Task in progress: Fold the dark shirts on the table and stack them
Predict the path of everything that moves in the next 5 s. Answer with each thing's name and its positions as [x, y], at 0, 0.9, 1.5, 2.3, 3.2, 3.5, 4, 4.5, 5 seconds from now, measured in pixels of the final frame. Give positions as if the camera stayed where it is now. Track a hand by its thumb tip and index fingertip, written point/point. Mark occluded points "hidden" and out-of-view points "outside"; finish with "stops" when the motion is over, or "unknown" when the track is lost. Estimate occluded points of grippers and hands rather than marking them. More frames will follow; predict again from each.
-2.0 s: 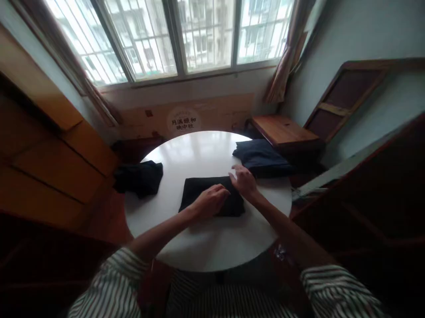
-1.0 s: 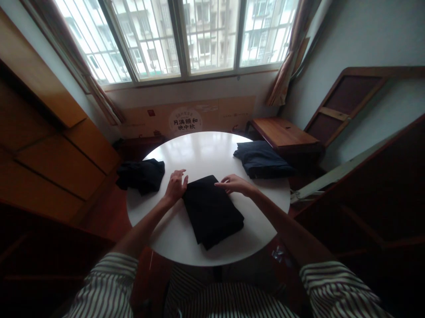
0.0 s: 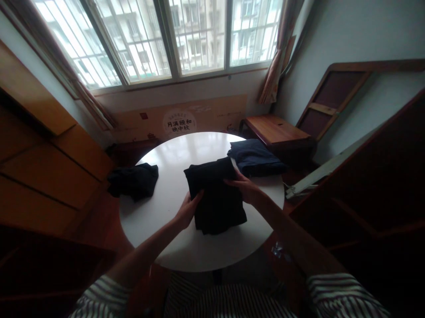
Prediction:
folded black shirt: [216, 194] [257, 155] [262, 155] [253, 154] stops
black polo shirt: [133, 180] [133, 180] [133, 180] [137, 181] [187, 167] [195, 173] [190, 191] [200, 207] [193, 198]
right hand: [224, 182]/[220, 167] [259, 147]/[262, 139] [228, 148]/[230, 144] [207, 178]/[210, 183] [213, 170]/[212, 167] [217, 167]/[214, 165] [215, 172]/[213, 167] [213, 175]/[214, 170] [213, 167]/[211, 169]

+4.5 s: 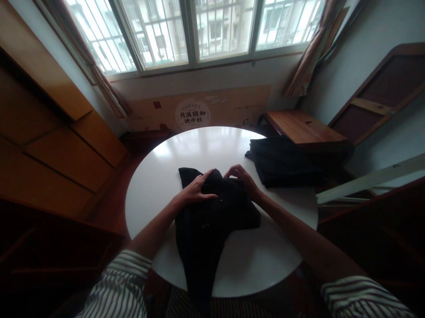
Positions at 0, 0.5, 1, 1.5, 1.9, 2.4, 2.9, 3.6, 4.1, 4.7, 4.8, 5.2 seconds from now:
black polo shirt: [211, 216] [203, 203] [207, 213] [212, 207] [216, 201] [207, 177] [198, 167] [197, 175] [210, 210] [214, 209] [216, 205] [213, 204]
left hand: [215, 198]/[215, 173] [194, 173]/[188, 171] [194, 173]/[194, 172] [187, 167]/[199, 172] [198, 170]/[194, 166] [99, 134]/[105, 122] [180, 133]/[182, 132] [157, 176]/[160, 176] [171, 171]/[171, 179] [200, 158]/[198, 152] [200, 155]/[198, 150] [202, 162]/[203, 157]
right hand: [228, 181]/[230, 174] [229, 171]/[226, 172] [228, 196]/[218, 178] [238, 174]/[237, 162] [239, 169]/[234, 166] [293, 138]/[282, 142] [221, 139]/[220, 137] [236, 172]/[231, 169] [241, 172]/[238, 172] [235, 139]/[232, 133] [239, 131]/[236, 126] [216, 197]/[218, 198]

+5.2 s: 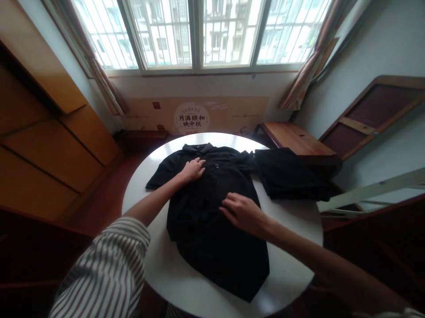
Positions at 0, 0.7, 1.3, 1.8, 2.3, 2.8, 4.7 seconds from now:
black polo shirt: [214, 212] [214, 208] [216, 215] [210, 215] [209, 207] [210, 203] [214, 207]
left hand: [205, 168]/[206, 163] [181, 253]/[177, 242] [158, 239]/[148, 246] [197, 165]/[194, 159] [198, 153]/[197, 149] [199, 165]/[198, 164] [130, 265]/[134, 263]
right hand: [222, 207]/[224, 208] [283, 262]/[269, 266] [285, 263]/[267, 247] [199, 173]/[200, 164] [198, 158]/[199, 152] [204, 165]/[205, 158] [281, 268]/[273, 269]

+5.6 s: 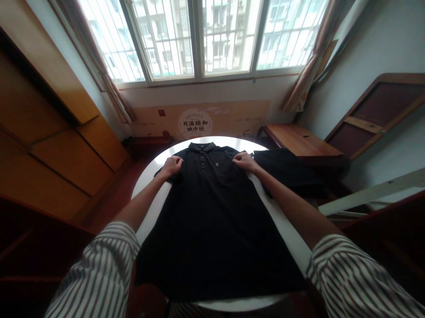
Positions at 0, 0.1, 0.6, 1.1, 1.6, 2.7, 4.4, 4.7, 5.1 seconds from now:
black polo shirt: [214, 214] [214, 215] [215, 209] [212, 217] [210, 203] [210, 191] [205, 199] [207, 200] [207, 205]
left hand: [183, 161]/[184, 164] [184, 154]/[185, 156] [197, 149]/[192, 149] [189, 175]/[193, 169] [185, 142]/[183, 136] [147, 234]/[164, 225] unknown
right hand: [235, 160]/[233, 161] [229, 155]/[227, 155] [223, 151]/[224, 150] [226, 166]/[222, 167] [218, 138]/[216, 138] [283, 222]/[271, 222] [162, 279]/[166, 265] [168, 249]/[167, 228] [206, 188]/[204, 185]

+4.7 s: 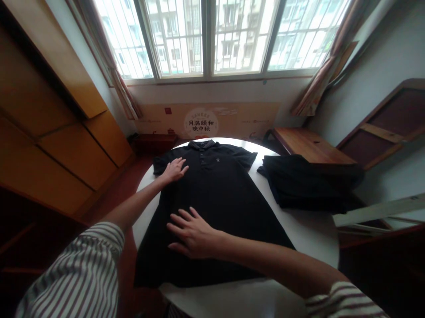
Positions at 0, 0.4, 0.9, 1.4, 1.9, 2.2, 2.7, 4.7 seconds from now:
right hand: [169, 257]/[169, 233] [212, 193]/[210, 189] [237, 147]/[243, 147] [231, 143]/[232, 144] [243, 152]/[251, 151] [249, 152]/[251, 150] [228, 152]/[226, 144] [245, 167]/[240, 159]

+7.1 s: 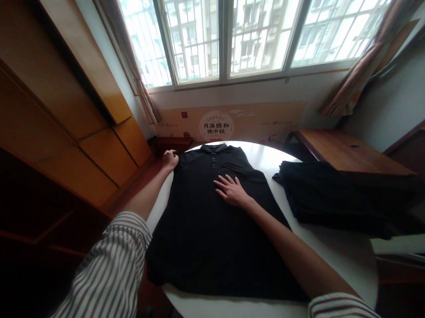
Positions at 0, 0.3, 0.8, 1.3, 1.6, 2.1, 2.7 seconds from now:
left hand: [175, 157]/[176, 153] [197, 171]/[199, 169] [186, 177]/[175, 169] [172, 184]/[170, 184] [172, 251]/[172, 247] [155, 272]/[172, 262] [173, 273]/[182, 269]

